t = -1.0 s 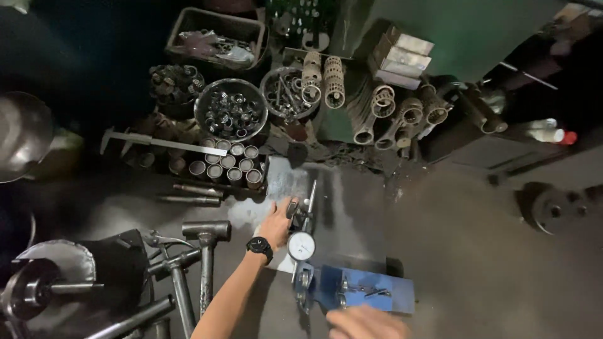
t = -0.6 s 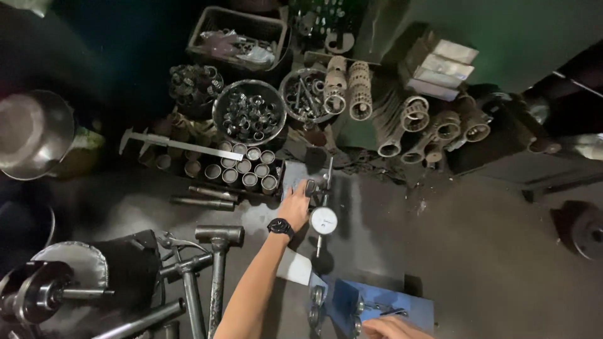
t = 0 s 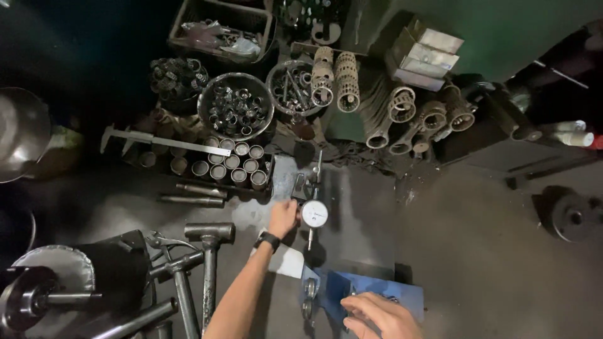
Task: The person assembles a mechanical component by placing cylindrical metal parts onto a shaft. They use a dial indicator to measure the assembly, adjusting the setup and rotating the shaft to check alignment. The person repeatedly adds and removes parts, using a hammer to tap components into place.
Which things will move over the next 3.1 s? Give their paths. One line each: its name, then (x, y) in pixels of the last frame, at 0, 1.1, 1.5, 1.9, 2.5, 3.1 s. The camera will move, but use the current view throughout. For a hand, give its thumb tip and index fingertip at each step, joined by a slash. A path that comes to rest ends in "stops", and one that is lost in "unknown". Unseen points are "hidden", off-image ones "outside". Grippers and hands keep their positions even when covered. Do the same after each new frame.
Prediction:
blue roller truing stand: (361, 298) (361, 298) (361, 298) (361, 298) (365, 301) (346, 273)
folded white cloth: (284, 259) (271, 314) outside (327, 295) (326, 296) (304, 266)
left hand: (295, 208)/(294, 213) (272, 303)/(250, 272) (318, 329)/(299, 301) (297, 321)/(287, 300) (322, 308)/(310, 272) (293, 276)/(288, 241)
right hand: (349, 323)/(345, 305) outside outside (327, 327)/(327, 328) (380, 324)/(378, 279) (366, 296)/(360, 255)

